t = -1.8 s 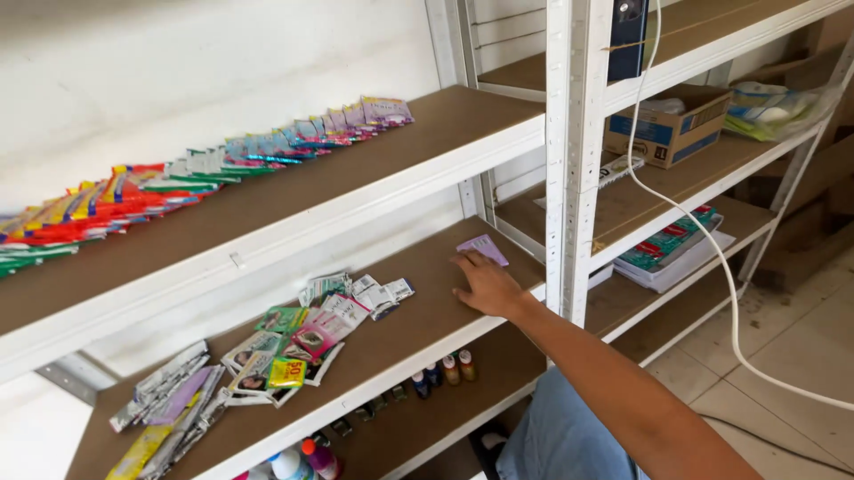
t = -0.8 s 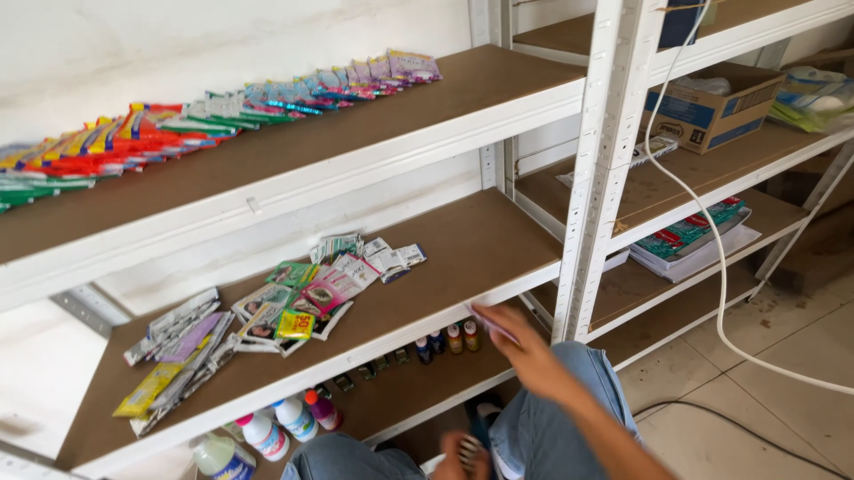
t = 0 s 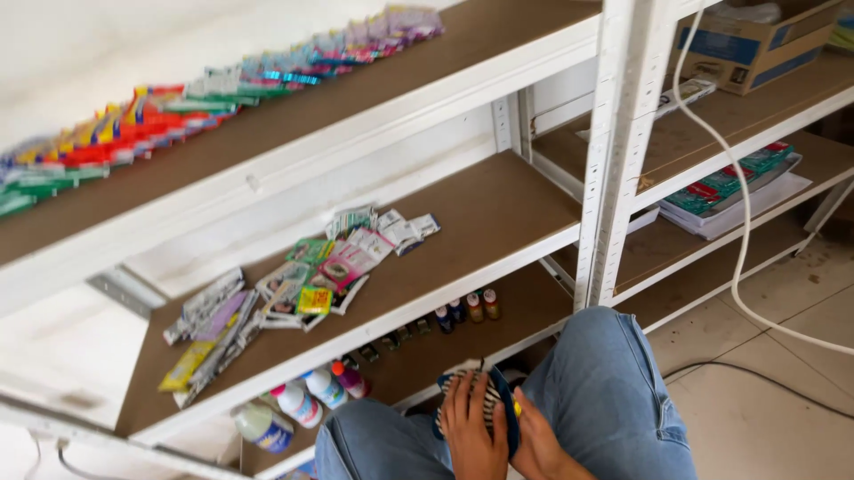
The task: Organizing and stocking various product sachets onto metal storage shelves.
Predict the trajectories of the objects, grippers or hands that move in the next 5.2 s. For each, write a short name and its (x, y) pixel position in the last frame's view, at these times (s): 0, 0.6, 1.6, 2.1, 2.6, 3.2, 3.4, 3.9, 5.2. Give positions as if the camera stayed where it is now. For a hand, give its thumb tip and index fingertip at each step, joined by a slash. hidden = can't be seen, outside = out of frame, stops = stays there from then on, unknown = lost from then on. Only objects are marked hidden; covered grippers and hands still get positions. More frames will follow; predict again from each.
lilac-pink sachet: (515, 408) (532, 401) (500, 394) (470, 387) (495, 384) (500, 442) (499, 435) (496, 418) (503, 419)
zebra-striped cloth: (480, 400) (493, 416) (484, 412) (492, 415) (490, 421) (466, 412) (484, 403) (457, 416) (478, 414)
left hand: (497, 402)/(480, 373) (496, 427)/(489, 401) (489, 430)/(500, 393) (494, 438)/(510, 400) (497, 442)/(511, 413) (466, 405)/(446, 378) (511, 420)/(487, 380) (456, 402)/(453, 405) (492, 427)/(466, 386)
right hand: (519, 387)/(483, 386) (500, 406)/(492, 396) (526, 375)/(478, 371) (523, 376)/(473, 379) (516, 382)/(493, 388) (499, 412)/(472, 409) (514, 393)/(478, 396) (495, 399)/(480, 406) (506, 393)/(476, 395)

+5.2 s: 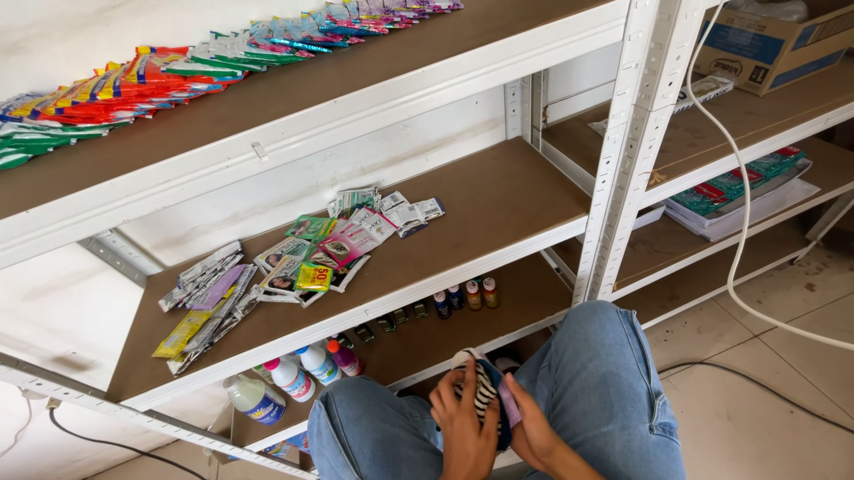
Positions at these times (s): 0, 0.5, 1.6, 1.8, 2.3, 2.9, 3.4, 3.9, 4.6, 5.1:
lilac-pink sachet: (508, 400) hidden (501, 365) (509, 366) (505, 368) (507, 369) (511, 372) (512, 374) (509, 376) (515, 404)
zebra-striped cloth: (483, 393) (487, 396) (513, 417) (507, 413) (506, 414) (496, 411) (486, 402) (485, 398) (483, 399) (480, 392)
left hand: (497, 407)/(473, 365) (496, 391)/(471, 361) (521, 416)/(520, 384) (518, 412)/(514, 386) (516, 416)/(516, 393) (510, 416)/(508, 404) (498, 399)/(494, 381) (488, 390)/(480, 372) (488, 391)/(478, 374) (480, 385)/(467, 366)
right hand: (513, 375)/(482, 375) (519, 372)/(480, 377) (544, 361)/(495, 375) (552, 357)/(498, 363) (549, 358)/(495, 365) (552, 354)/(494, 358) (550, 353)/(495, 355) (545, 357)/(490, 362) (539, 358)/(490, 362) (514, 379)/(480, 372)

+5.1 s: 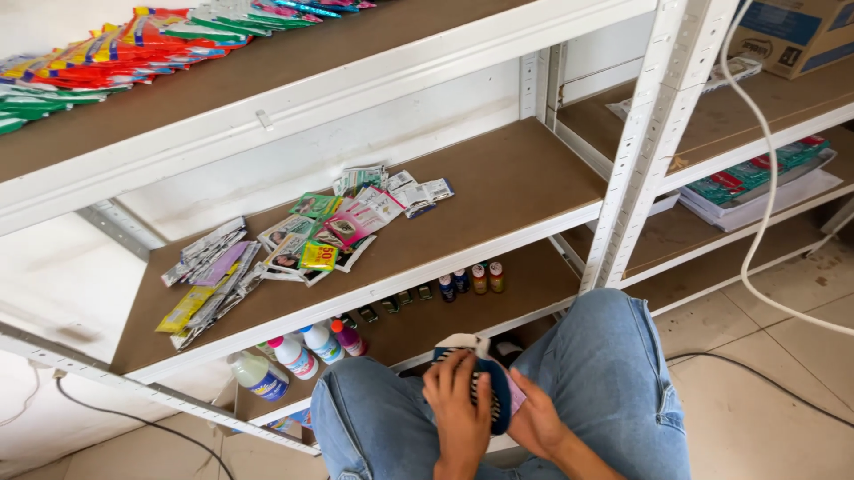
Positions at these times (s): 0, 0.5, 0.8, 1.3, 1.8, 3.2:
lilac-pink sachet: (515, 393) (511, 382) (491, 352) (490, 352) (502, 354) (495, 410)
zebra-striped cloth: (480, 381) (481, 384) (505, 403) (507, 405) (503, 402) (456, 361)
left hand: (481, 375)/(468, 354) (491, 382)/(479, 360) (517, 402)/(510, 383) (520, 408)/(517, 389) (524, 417)/(523, 399) (460, 366)/(446, 344)
right hand: (515, 368)/(480, 361) (525, 360)/(484, 357) (530, 352)/(488, 362) (537, 348)/(486, 361) (544, 346)/(487, 360) (499, 391)/(467, 383)

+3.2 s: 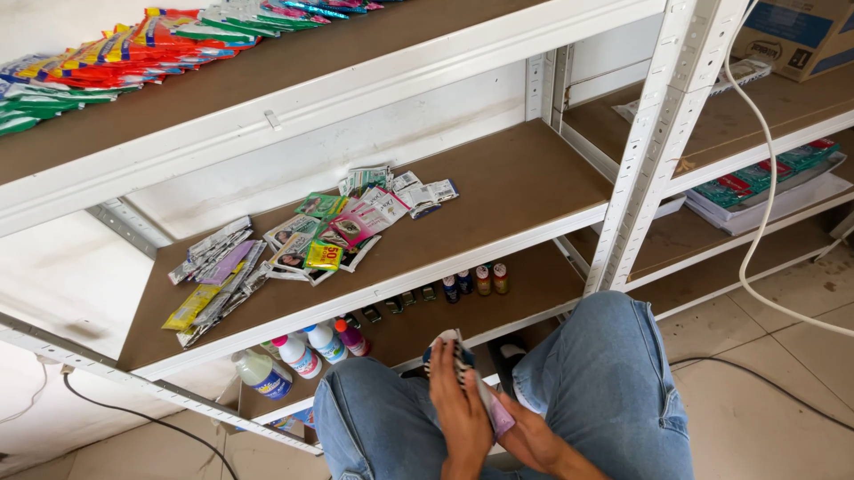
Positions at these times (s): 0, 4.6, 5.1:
lilac-pink sachet: (498, 412) outside outside
pink and white Dove sachet: (386, 204) (422, 282) (486, 338)
right hand: (502, 393)/(470, 385) (446, 298)/(431, 277) (489, 343)/(495, 324)

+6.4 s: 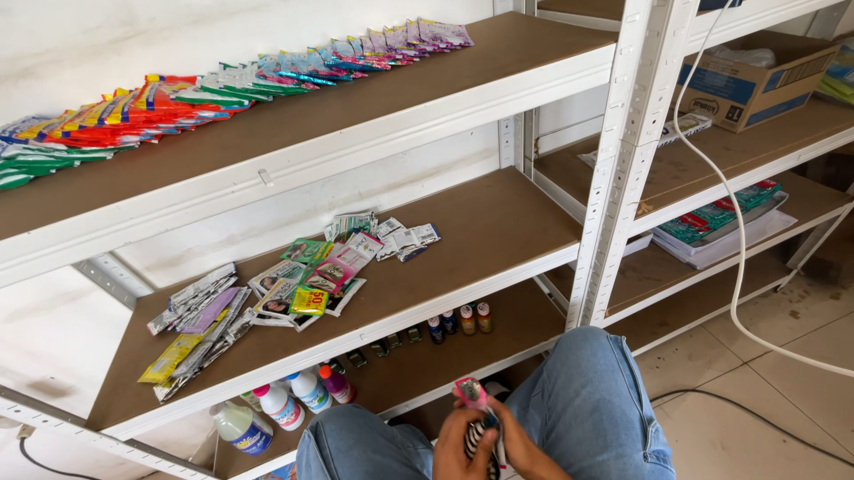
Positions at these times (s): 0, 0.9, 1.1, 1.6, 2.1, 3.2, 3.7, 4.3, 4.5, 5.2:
zebra-striped cloth: (480, 437) (481, 428) (471, 424) (466, 413) (467, 413) (460, 424) (461, 430) (469, 428) (469, 425) (472, 421)
pink and white Dove sachet: (478, 404) (469, 390) (490, 426) (497, 434) (498, 430) (485, 418) (482, 420) (484, 417) (486, 418) (488, 432)
left hand: (498, 436)/(484, 414) (493, 435)/(483, 397) (481, 429)/(472, 396) (484, 424)/(472, 388) (480, 422)/(467, 383) (465, 422)/(456, 391) (467, 426)/(464, 405) (477, 431)/(474, 400) (473, 430)/(469, 397) (484, 429)/(476, 390)
right hand: (493, 399)/(459, 395) (496, 394)/(462, 400) (508, 387)/(467, 389) (512, 380)/(464, 389) (508, 383)/(463, 384) (502, 385)/(469, 379) (499, 388)/(466, 380) (506, 385)/(475, 386) (508, 383)/(473, 379) (498, 389)/(459, 413)

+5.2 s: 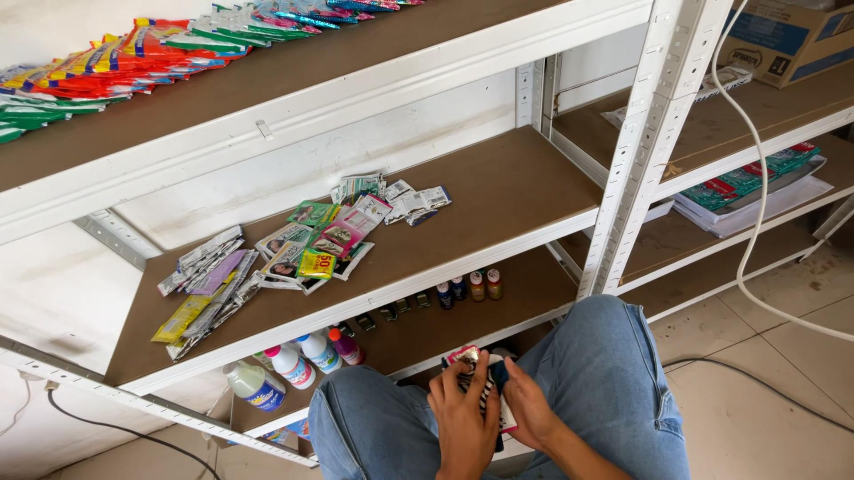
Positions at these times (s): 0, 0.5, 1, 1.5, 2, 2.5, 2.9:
zebra-striped cloth: (482, 387) (464, 387) (472, 386) (480, 386) (484, 389) (481, 396) (492, 390)
pink and white Dove sachet: (498, 397) (493, 397) (496, 391) (494, 376) (496, 380) (491, 390) (500, 370)
left hand: (494, 395)/(487, 356) (471, 383)/(462, 361) (479, 388)/(476, 358) (485, 394)/(484, 362) (485, 392)/(483, 359) (473, 375)/(456, 344) (497, 390)/(490, 355)
right hand: (509, 356)/(468, 378) (511, 355)/(470, 355) (510, 359)/(473, 355) (519, 350)/(484, 347) (520, 348)/(481, 347) (495, 372)/(463, 355) (534, 346)/(489, 345)

